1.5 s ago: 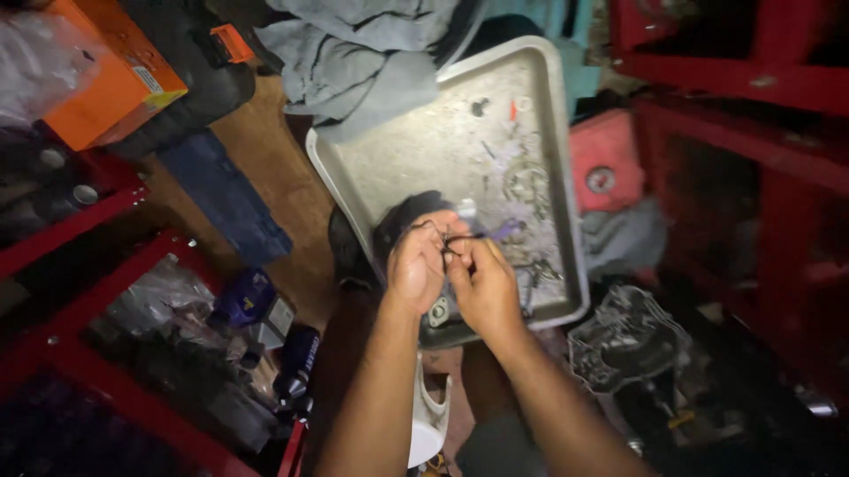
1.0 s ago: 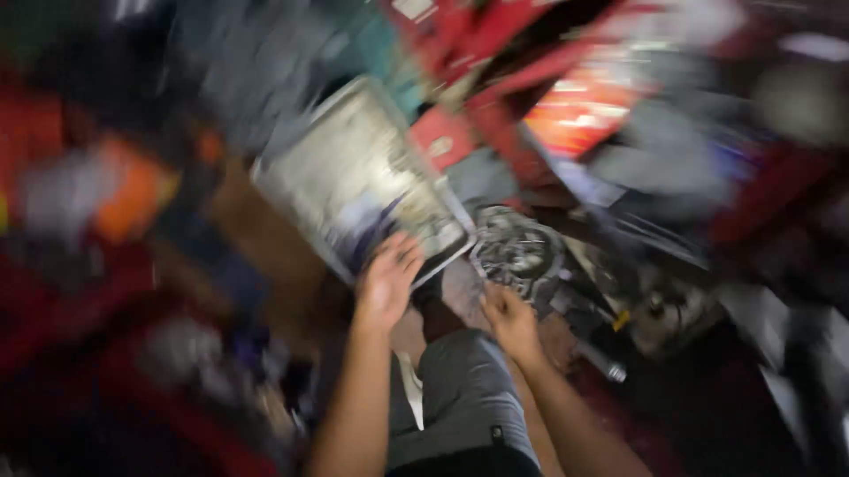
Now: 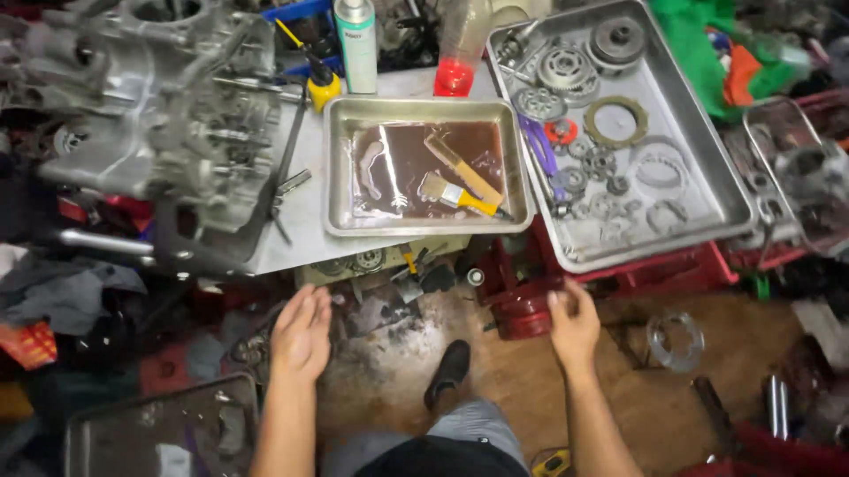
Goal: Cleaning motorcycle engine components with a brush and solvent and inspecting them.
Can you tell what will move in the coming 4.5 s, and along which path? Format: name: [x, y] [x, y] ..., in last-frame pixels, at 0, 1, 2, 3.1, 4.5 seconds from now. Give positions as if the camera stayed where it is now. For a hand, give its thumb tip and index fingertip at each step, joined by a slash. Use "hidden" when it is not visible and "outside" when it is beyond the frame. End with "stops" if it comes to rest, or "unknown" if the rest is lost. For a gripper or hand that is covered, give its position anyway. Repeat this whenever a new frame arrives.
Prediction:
small metal pins and bolts: [241, 378] [407, 169] [443, 167] [440, 164] hidden
clear plastic bottle of red solvent: [462, 46] [474, 41] [548, 126] [544, 131] [542, 135]
left hand: [310, 302]/[309, 289] [398, 163]/[410, 157] [445, 159]/[454, 154] [441, 147]/[453, 152] [436, 154]/[443, 172]
right hand: [551, 298]/[561, 287] [464, 26]/outside [544, 147]/[511, 112] [557, 135]/[512, 114] [540, 137]/[508, 118]

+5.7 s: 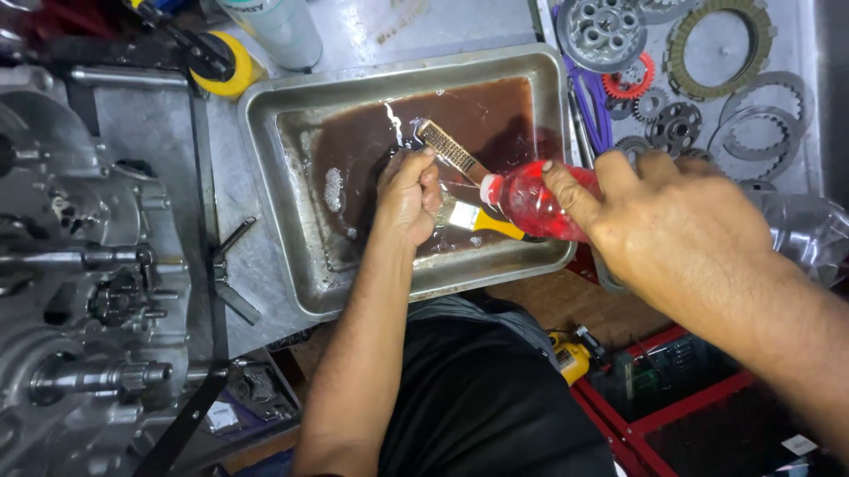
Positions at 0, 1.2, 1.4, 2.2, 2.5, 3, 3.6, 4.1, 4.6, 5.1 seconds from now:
small metal pins and bolts: hidden [437, 179] [437, 178] [413, 177] [402, 176] hidden hidden hidden [608, 241] [608, 241]
clear plastic bottle of red solvent: [624, 212] [635, 216] [635, 216] [571, 128] outside outside outside stops
left hand: [435, 153]/[421, 164] [432, 162]/[446, 138] [433, 161]/[447, 136] [411, 142]/[413, 130] [404, 174]/[411, 148] [384, 194]/[379, 165] [378, 186]/[374, 162] [418, 201]/[423, 181] [559, 251]/[570, 240] [592, 262]/[602, 260]
right hand: [633, 214]/[562, 168] [638, 215]/[564, 172] [629, 216]/[560, 172] [550, 154]/[622, 102] [493, 13]/outside [426, 17]/outside [635, 297]/[674, 275] [608, 251]/[620, 243] [663, 276]/[692, 265] [670, 337]/[698, 330]

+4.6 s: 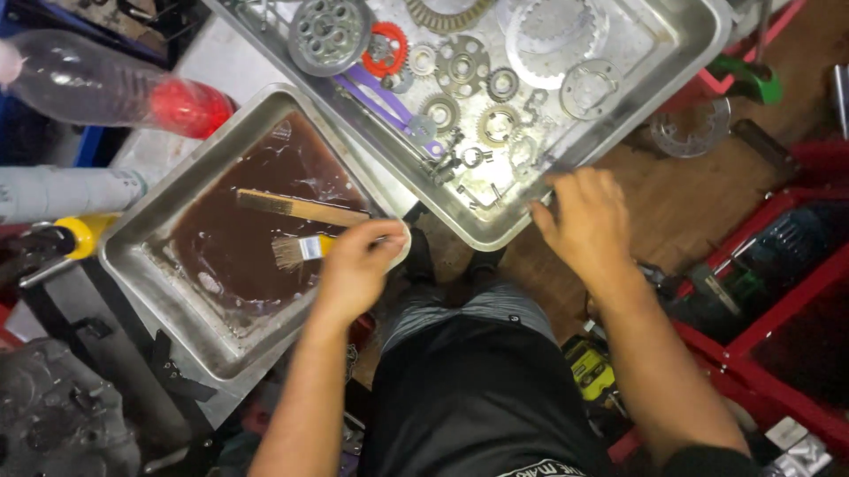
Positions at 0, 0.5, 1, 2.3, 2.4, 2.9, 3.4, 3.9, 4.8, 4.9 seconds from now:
steel wash tray: [252, 232] [252, 232] [252, 232] [252, 232] [252, 232] [256, 246] [249, 248] [248, 250] [274, 233] [277, 232]
left hand: [400, 242]/[405, 227] [477, 225]/[495, 216] [291, 222]/[290, 237] [268, 271]/[247, 250] [229, 275]/[206, 259] [186, 317]/[157, 299] [187, 316]/[162, 300] [183, 316]/[164, 304] [267, 255]/[260, 247] [263, 254]/[259, 244]
right hand: [538, 210]/[552, 187] [595, 264]/[620, 244] [607, 262]/[629, 239] [341, 234]/[321, 207] [335, 222]/[316, 189] [358, 187]/[349, 143] [343, 192]/[338, 147] [346, 193]/[339, 148] [359, 247]/[340, 219] [360, 244]/[348, 221]

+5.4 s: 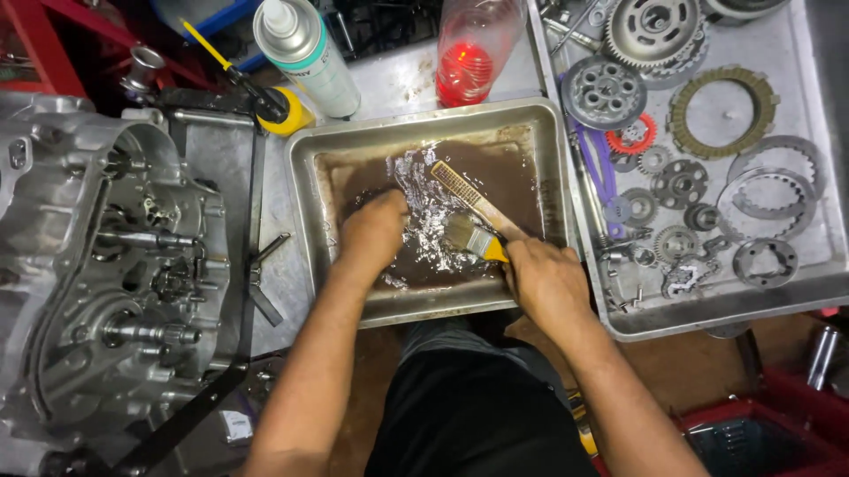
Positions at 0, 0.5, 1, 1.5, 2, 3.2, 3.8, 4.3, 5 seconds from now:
metal washer ring: hidden [385, 240] [390, 239] [394, 235] [398, 232] hidden [362, 222] [373, 259] [383, 389]
yellow-handled paintbrush: [488, 246] [456, 237] [431, 222] [434, 223] [451, 212] [449, 247] [472, 262] stops
green air blow gun: outside outside outside outside outside outside outside [821, 306] [605, 471]
left hand: [404, 229]/[401, 216] [392, 232]/[392, 222] [404, 244]/[404, 219] [399, 231]/[404, 212] [394, 231]/[393, 218] [404, 239]/[399, 220] [360, 219]/[362, 220] [370, 254]/[367, 253] [390, 382]/[384, 376]
right hand: [507, 267]/[515, 259] [440, 241]/[450, 233] [421, 241]/[430, 236] [422, 229]/[431, 226] [438, 229]/[447, 228] [433, 263]/[443, 250] [618, 285]/[619, 268] [799, 308]/[811, 310] outside/[582, 473]

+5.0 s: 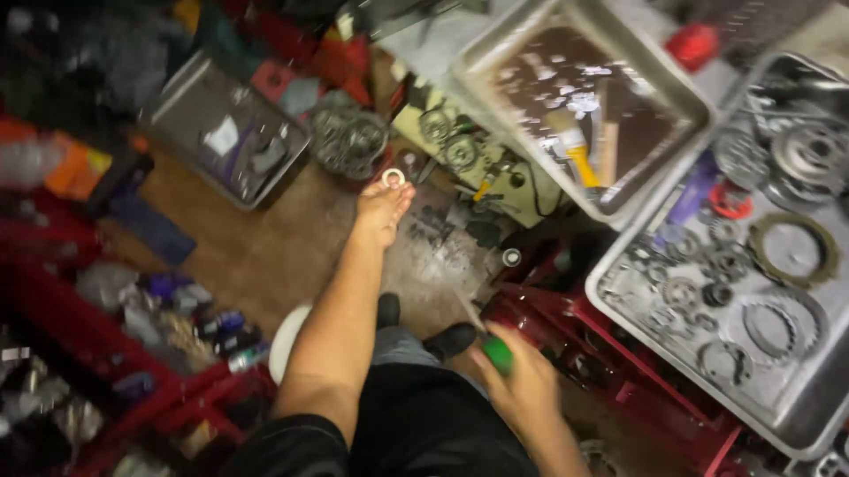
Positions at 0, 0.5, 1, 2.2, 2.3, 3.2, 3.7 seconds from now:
metal washer ring: [393, 179] [324, 216] [300, 221] [355, 239] [360, 241] [445, 264] [616, 276]
green air blow gun: [494, 350] [358, 302] [322, 298] [413, 302] [448, 307] [618, 355] [632, 398]
left hand: [401, 182]/[399, 178] [326, 215]/[329, 219] [299, 215]/[302, 231] [350, 223]/[346, 238] [361, 229]/[357, 244] [442, 257]/[447, 267] [627, 276]/[609, 273]
right hand: [471, 352]/[486, 324] [365, 313]/[377, 291] [337, 315]/[346, 289] [389, 307]/[399, 290] [416, 305]/[427, 289] [555, 347]/[552, 327] [571, 389]/[565, 371]

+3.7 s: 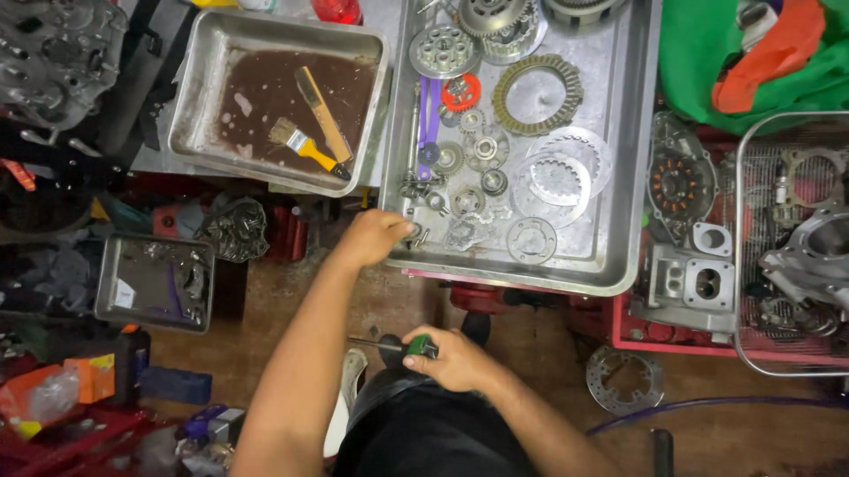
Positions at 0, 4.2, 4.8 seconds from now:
left hand: [414, 226]/[412, 229] outside [215, 392]/[212, 391]

